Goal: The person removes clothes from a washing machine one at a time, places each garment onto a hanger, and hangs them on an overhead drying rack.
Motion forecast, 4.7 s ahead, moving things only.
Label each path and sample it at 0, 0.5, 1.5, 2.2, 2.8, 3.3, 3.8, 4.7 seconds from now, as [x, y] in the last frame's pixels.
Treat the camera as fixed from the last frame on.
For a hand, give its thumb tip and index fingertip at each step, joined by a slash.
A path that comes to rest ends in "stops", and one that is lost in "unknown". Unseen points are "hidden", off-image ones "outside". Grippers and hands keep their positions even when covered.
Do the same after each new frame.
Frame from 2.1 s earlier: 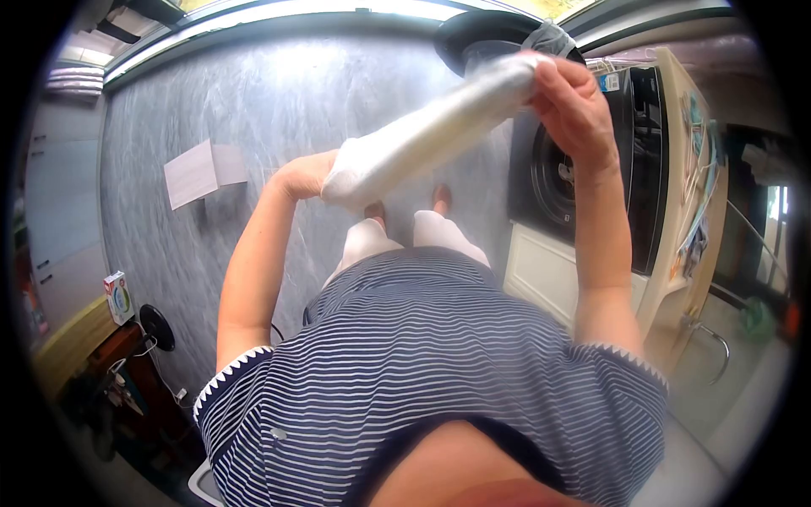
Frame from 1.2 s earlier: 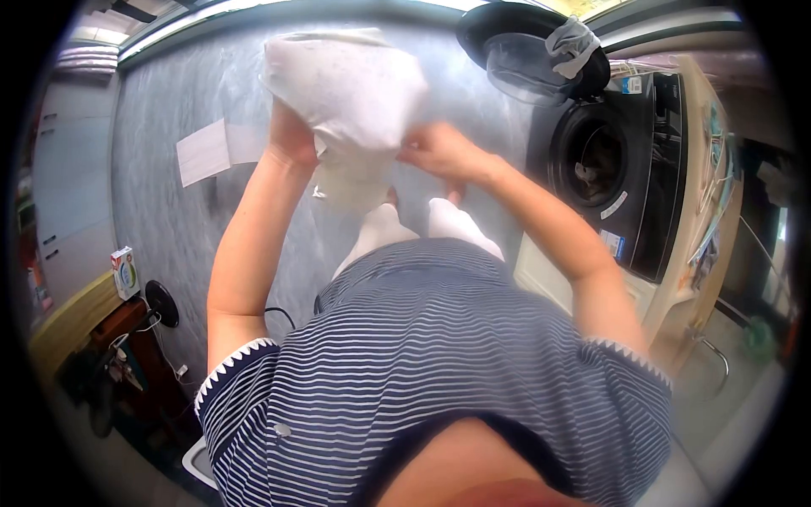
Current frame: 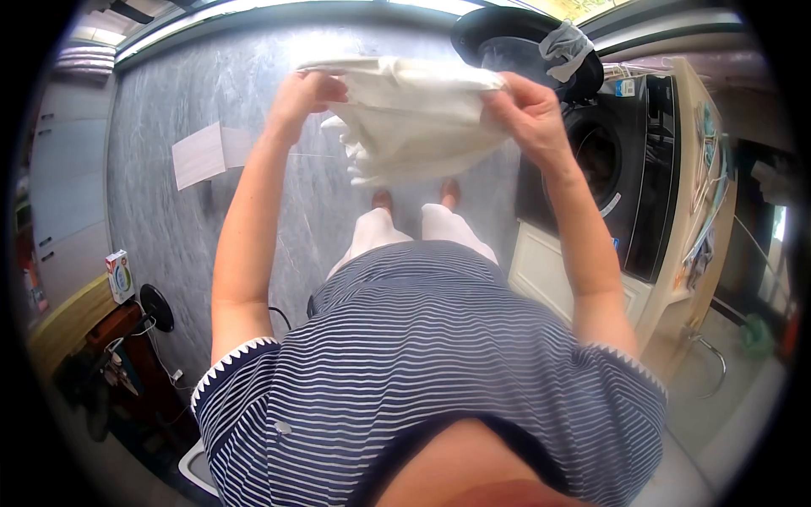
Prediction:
white T-shirt: [412, 117] [477, 126] [535, 134] [469, 116] [548, 81] [561, 98] [512, 91] [561, 127]
left hand: [328, 68]/[347, 73] [370, 164]/[382, 150] [466, 151]/[469, 138] [345, 84]/[348, 73] unknown
right hand: [484, 93]/[474, 86] [573, 94]/[558, 70] [650, 113]/[628, 80] [589, 96]/[577, 94] [646, 78]/[625, 59] [664, 87]/[656, 84] [654, 118]/[651, 101] [583, 54]/[574, 51]

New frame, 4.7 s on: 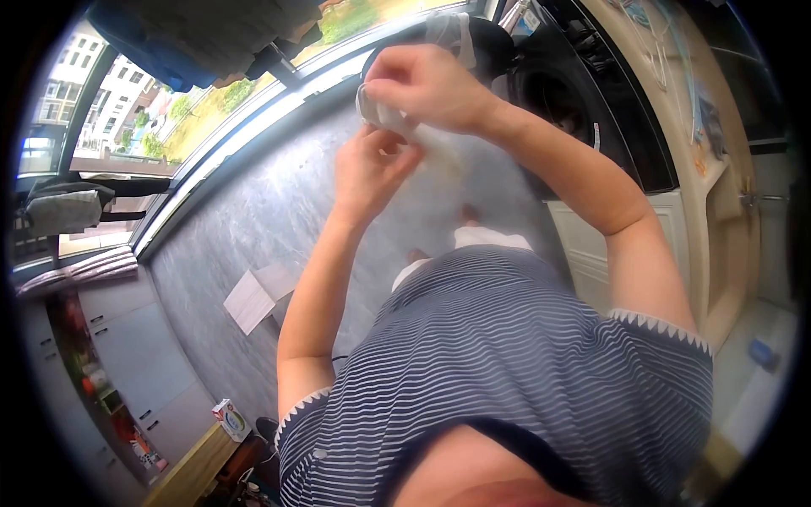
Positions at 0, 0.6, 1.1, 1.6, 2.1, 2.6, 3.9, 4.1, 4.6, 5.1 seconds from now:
white T-shirt: [424, 150] [386, 176] [409, 170] [436, 145] [423, 164] [450, 146] [479, 148] [501, 145] [543, 137] [489, 137]
pale metal wire hanger: hidden hidden hidden hidden hidden hidden [687, 78] [687, 78] [687, 60] [715, 52]
left hand: [415, 151]/[406, 140] [351, 144]/[363, 133] [405, 160]/[410, 139] [426, 188]/[433, 165] [386, 173]/[391, 155] [380, 168]/[384, 155] [369, 223]/[369, 207] [369, 210]/[377, 203] [473, 146]/[478, 148] [455, 124]/[457, 127]
right hand: [372, 88]/[373, 87] [421, 138]/[423, 143] [394, 180]/[383, 165] [434, 107]/[430, 107] [480, 132]/[473, 129] [580, 52]/[568, 34] [538, 90]/[532, 92] [565, 91]/[558, 97] [678, 64]/[677, 57] [720, 73]/[719, 67]

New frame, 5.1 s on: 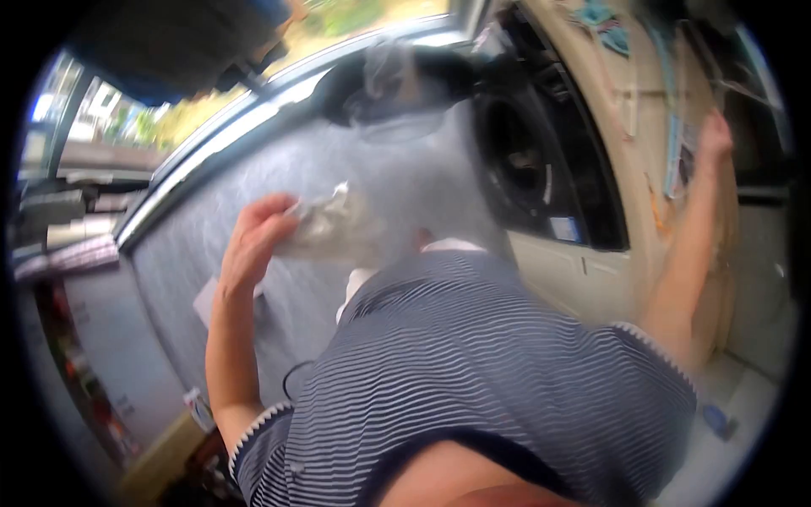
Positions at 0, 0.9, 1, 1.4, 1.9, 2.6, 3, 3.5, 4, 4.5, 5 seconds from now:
white T-shirt: [332, 228] [238, 225] [235, 229] [224, 207] [228, 224] [223, 225] [227, 228] [252, 235] [243, 220] [247, 249] [265, 243]
pale metal wire hanger: [710, 89] [317, 99] [287, 96] [255, 86] [181, 186] [163, 195] [185, 200] [202, 207] [239, 148] [248, 174] [226, 208]
left hand: [291, 223]/[303, 218] [200, 172]/[208, 160] [200, 174]/[212, 172] [141, 183]/[150, 179] [157, 218]/[158, 220] [163, 241]/[164, 230] [161, 240]/[163, 231] [210, 210]/[205, 193] [193, 243]/[192, 230] [184, 253]/[183, 244] [225, 234]/[223, 232]
right hand: [710, 115]/[710, 108] outside/[372, 2] outside/[358, 12] [272, 81]/[290, 100] [209, 117]/[247, 113] [219, 96]/[252, 101] [236, 116]/[266, 115] [207, 170]/[238, 158] [251, 116]/[285, 125] [257, 143]/[293, 149] [239, 176]/[273, 170]

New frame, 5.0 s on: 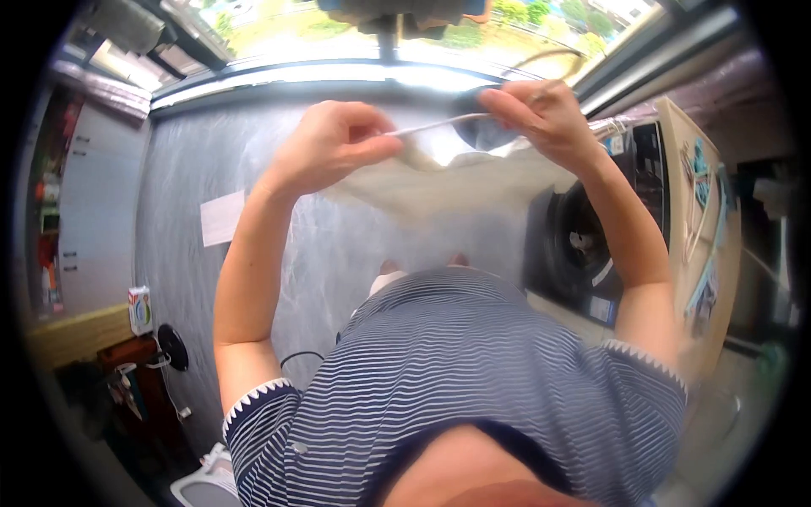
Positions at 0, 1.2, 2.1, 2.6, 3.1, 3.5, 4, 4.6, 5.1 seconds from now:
white T-shirt: [444, 188] [457, 182] [411, 176] [436, 192] [435, 193] [413, 196] [376, 179] [381, 173] [334, 180]
pale metal wire hanger: [488, 117] [365, 91] [318, 138] [329, 147] [323, 132] [332, 137] [297, 110] [310, 103] [312, 97]
left hand: [395, 143]/[385, 140] [264, 154]/[257, 155] [231, 192]/[224, 191] [234, 194]/[227, 192] [231, 187]/[224, 181] [237, 185]/[230, 184] [223, 178]/[217, 179] [227, 170]/[223, 171] [229, 171]/[230, 165]
right hand: [485, 100]/[503, 123] [578, 125]/[572, 137] [556, 154]/[555, 151] [565, 166]/[567, 175] [586, 158]/[577, 153] [518, 147]/[519, 160] [535, 125]/[533, 116] [547, 114]/[541, 99] [473, 68]/[470, 43]

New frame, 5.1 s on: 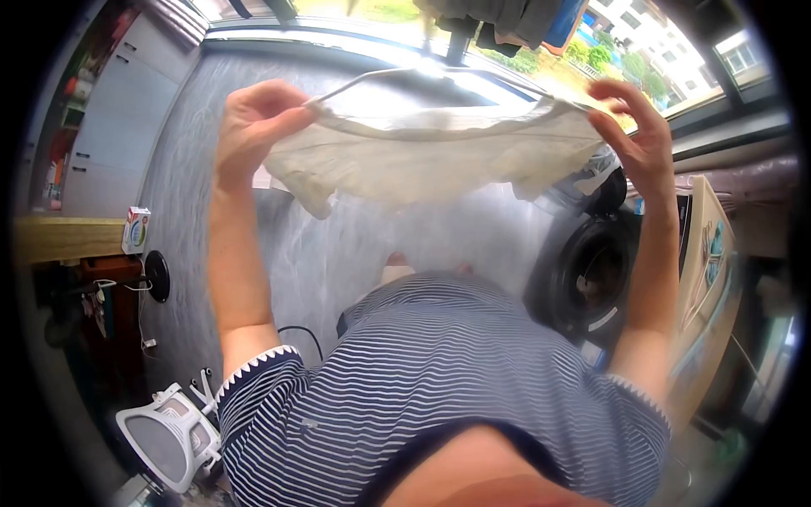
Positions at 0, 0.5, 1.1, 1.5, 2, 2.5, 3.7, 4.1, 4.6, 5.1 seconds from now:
white T-shirt: [431, 158] [397, 162] [426, 134] [423, 130] [438, 48] outside [406, 75] [316, 25] outside outside
pale metal wire hanger: [437, 72] [487, 85] outside outside outside hidden [495, 13] outside outside hidden
left hand: [315, 111]/[317, 105] [320, 129]/[325, 132] [325, 118]/[329, 112] [285, 90]/[296, 94] [286, 101]/[300, 101] [289, 62]/[288, 58] [291, 80]/[291, 75] [233, 94]/[233, 90] [171, 82]/[172, 80] [172, 30]/[173, 27]
right hand: [583, 107]/[587, 84] [492, 81]/[498, 89] [591, 9]/[577, 7] outside unknown

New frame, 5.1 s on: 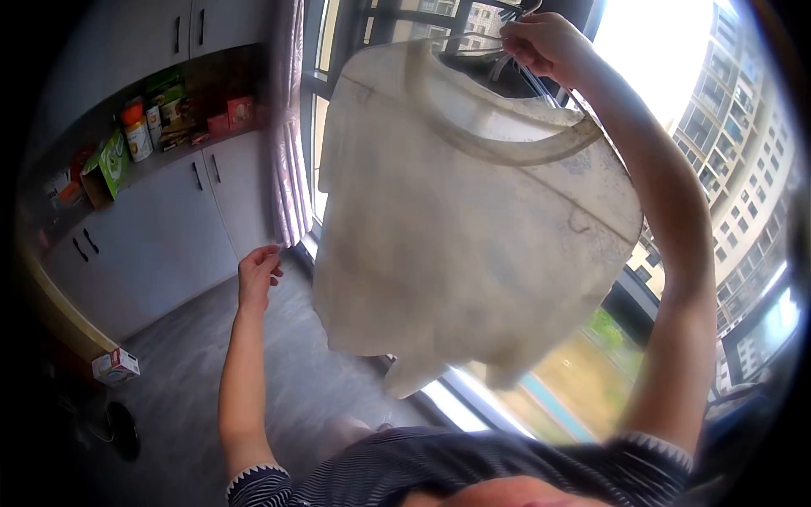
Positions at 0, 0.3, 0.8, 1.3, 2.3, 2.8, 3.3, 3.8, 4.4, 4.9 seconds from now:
white T-shirt: [463, 222] [460, 172] [446, 132] [433, 142] [440, 230] [429, 239] [463, 239] [463, 239] hidden hidden
pale metal wire hanger: [494, 44] [502, 27] [508, 32] [510, 50] hidden hidden hidden hidden hidden hidden
left hand: [276, 259]/[279, 251] [321, 226]/[326, 222] [357, 216]/[362, 216] [358, 231]/[364, 231] [381, 202]/[382, 201] [359, 232]/[354, 234] [328, 355]/[328, 355] [491, 476]/[490, 473] outside unknown
right hand: [504, 28]/[511, 42] [504, 15]/[509, 27] [512, 21]/[514, 31] [515, 34]/[521, 42] [507, 283]/[510, 287] [518, 308]/[517, 309] [439, 492]/[438, 493] outside unknown

